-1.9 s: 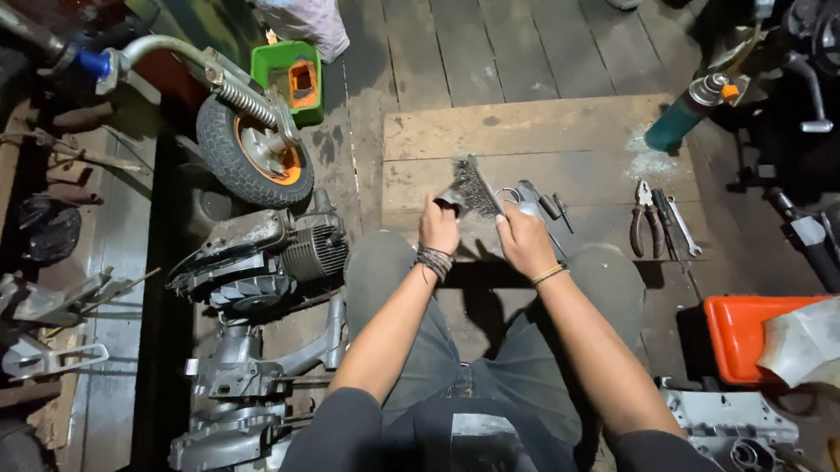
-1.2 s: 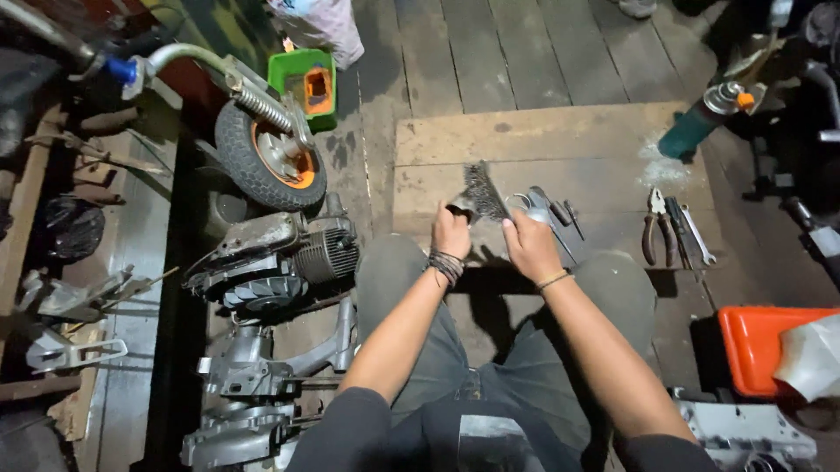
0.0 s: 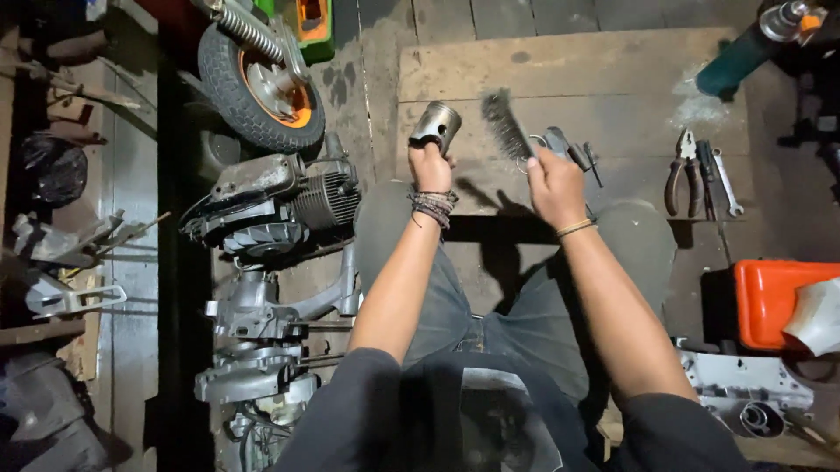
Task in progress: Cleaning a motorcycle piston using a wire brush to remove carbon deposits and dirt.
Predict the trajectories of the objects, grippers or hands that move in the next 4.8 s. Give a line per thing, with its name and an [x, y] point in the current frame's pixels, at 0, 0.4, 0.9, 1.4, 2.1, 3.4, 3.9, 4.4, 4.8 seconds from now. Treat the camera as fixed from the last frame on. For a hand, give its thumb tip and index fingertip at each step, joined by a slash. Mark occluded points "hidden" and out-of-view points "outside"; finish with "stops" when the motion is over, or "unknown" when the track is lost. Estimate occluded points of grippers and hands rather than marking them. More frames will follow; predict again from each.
metal piston: [436, 126] [471, 140] [432, 131] [456, 140] [464, 146] [466, 144] [457, 142] [434, 125] [458, 135]
wire brush: [509, 127] [513, 128] [492, 141] [500, 132] [496, 134] [497, 132] [524, 117] [488, 141] [510, 117]
left hand: [433, 142]/[435, 134] [462, 156]/[446, 135] [426, 145]/[429, 138] [449, 148]/[448, 142] [461, 153]/[453, 137] [463, 157]/[460, 142] [447, 150]/[450, 149] [427, 140]/[441, 138] [447, 144]/[460, 149]
right hand: [533, 161]/[527, 158] [533, 163]/[526, 144] [519, 171]/[514, 165] [526, 167]/[517, 155] [523, 167]/[515, 156] [520, 169]/[514, 161] [539, 159]/[535, 140] [519, 172]/[515, 156] [532, 158]/[527, 134]

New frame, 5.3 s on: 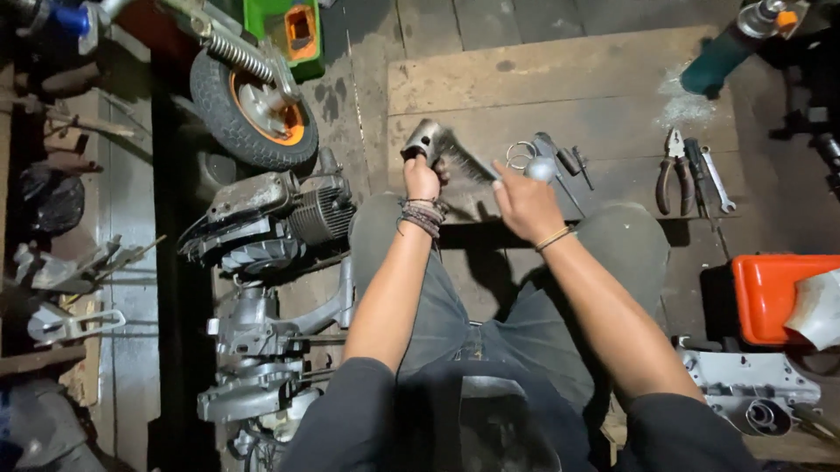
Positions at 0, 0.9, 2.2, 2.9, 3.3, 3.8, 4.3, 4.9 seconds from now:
metal piston: [424, 140] [452, 159] [478, 159] [442, 152] [470, 152] [460, 159] [459, 158] [452, 156]
wire brush: [469, 156] [478, 147] [498, 129] [475, 152] [525, 109] [483, 145] [481, 146] [501, 134]
left hand: [426, 152]/[438, 159] [454, 167]/[453, 162] [471, 169]/[469, 157] [442, 165]/[446, 162] [461, 163]/[465, 162] [460, 164]/[466, 172] [462, 163]/[468, 173] [446, 161]/[457, 166]
right hand: [499, 186]/[494, 164] [505, 181]/[500, 160] [516, 168]/[512, 147] [500, 185]/[495, 171] [531, 151]/[521, 170] [510, 181]/[509, 157] [509, 179]/[505, 155] [520, 175]/[521, 143]

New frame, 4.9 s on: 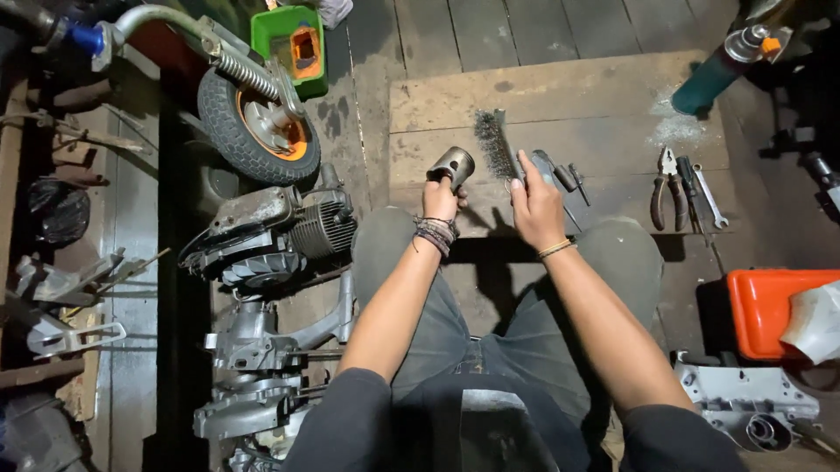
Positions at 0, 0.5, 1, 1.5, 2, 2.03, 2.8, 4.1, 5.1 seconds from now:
metal piston: [451, 167] [480, 175] [485, 181] [446, 163] [449, 162] [449, 163] [487, 180] [486, 185] [451, 161]
left hand: [446, 171]/[456, 176] [473, 182]/[473, 187] [479, 192]/[466, 178] [442, 171]/[449, 174] [443, 173]/[449, 174] [443, 172]/[449, 174] [483, 188]/[480, 194] [477, 192]/[476, 189] [444, 169]/[454, 173]

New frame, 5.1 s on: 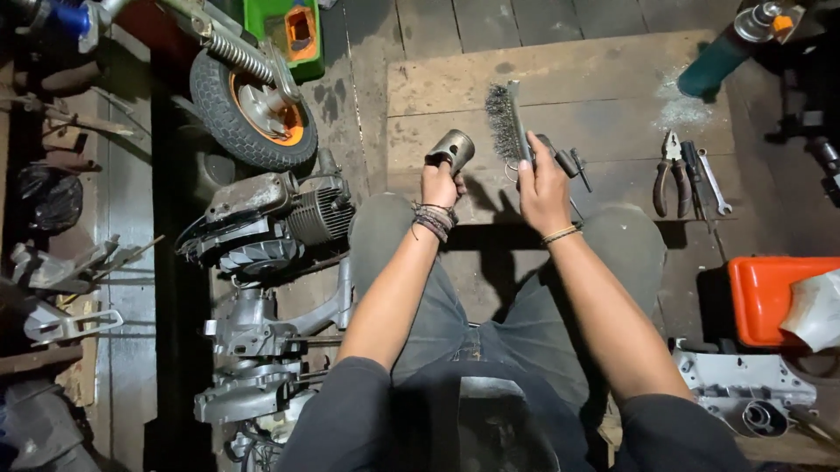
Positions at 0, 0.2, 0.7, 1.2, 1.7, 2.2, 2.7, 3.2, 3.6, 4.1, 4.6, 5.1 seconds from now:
metal piston: [451, 149] [453, 150] [450, 147] [447, 146] [448, 146] [439, 138] [447, 148] [454, 150] [461, 148] [452, 145] stops
wire brush: [509, 123] [502, 125] [496, 131] [494, 131] [491, 132] [489, 132] [476, 145] [480, 141] [516, 113] [500, 122] [494, 126] [479, 141]
right hand: [526, 165]/[529, 132] [522, 167]/[523, 134] [519, 170]/[518, 138] [518, 171]/[517, 137] [516, 170]/[514, 137] [517, 169]/[516, 137] [505, 178]/[507, 144] [506, 176]/[505, 145] [530, 159]/[529, 129] [522, 162]/[521, 132] [517, 167]/[517, 135] [506, 175]/[507, 141]

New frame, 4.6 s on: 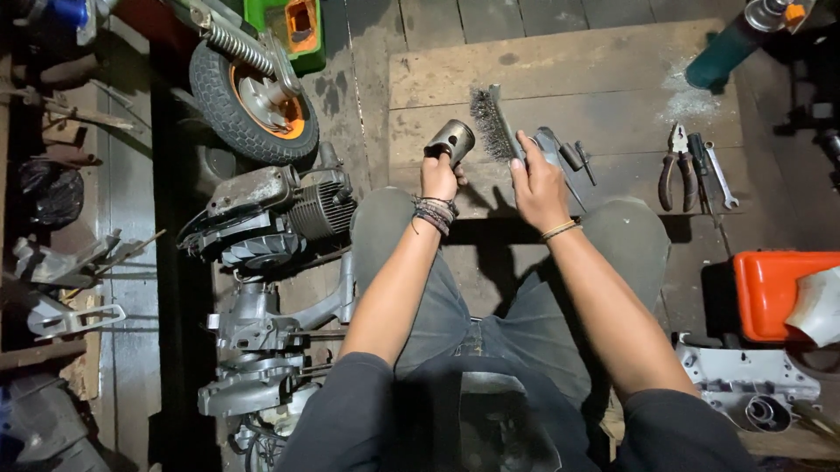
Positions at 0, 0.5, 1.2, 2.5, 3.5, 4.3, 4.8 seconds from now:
metal piston: [450, 142] [449, 143] [445, 142] [456, 149] [460, 160] [443, 148] [457, 150]
wire brush: [495, 123] [480, 138] [490, 129] [486, 135] [484, 142] [481, 144] [490, 134]
left hand: [444, 151]/[453, 155] [447, 150]/[459, 155] [437, 150]/[448, 159] [455, 157]/[464, 157] [461, 166]/[455, 165] [440, 159]/[452, 170] [452, 159]/[456, 159]
right hand: [518, 165]/[518, 132] [507, 173]/[508, 138] [516, 167]/[522, 128] [512, 171]/[511, 141] [507, 177]/[511, 148] [505, 178]/[507, 152] [513, 170]/[513, 145]

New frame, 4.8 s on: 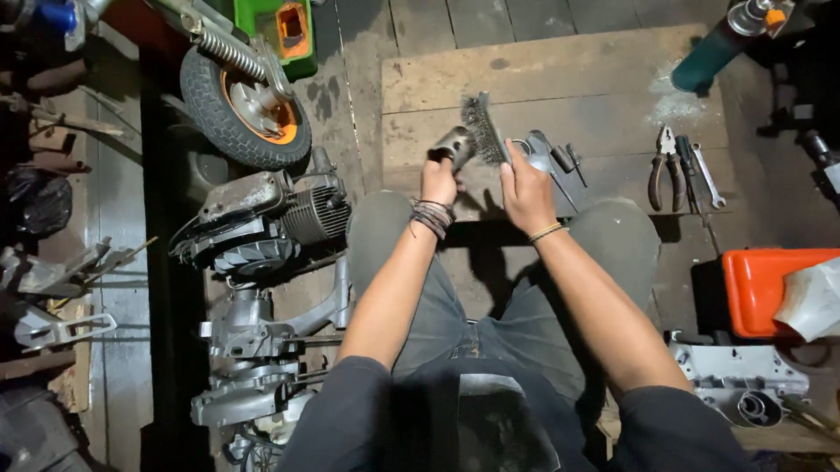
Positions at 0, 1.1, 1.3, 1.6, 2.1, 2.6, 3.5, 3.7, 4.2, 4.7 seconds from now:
metal piston: [453, 147] [476, 162] [443, 144] [473, 163] [472, 159] [475, 160] [449, 139] [480, 158] [443, 133] [480, 163]
wire brush: [486, 130] [489, 128] [481, 133] [485, 136] [495, 129] [494, 127] [485, 131] [505, 120] [495, 123] [489, 124]
left hand: [448, 155]/[452, 156] [474, 171]/[471, 177] [437, 155]/[445, 154] [466, 171]/[467, 176] [467, 171]/[448, 158] [475, 168]/[470, 174] [445, 155]/[450, 151] [480, 166]/[476, 170] [435, 143]/[447, 150] [476, 170]/[468, 171]

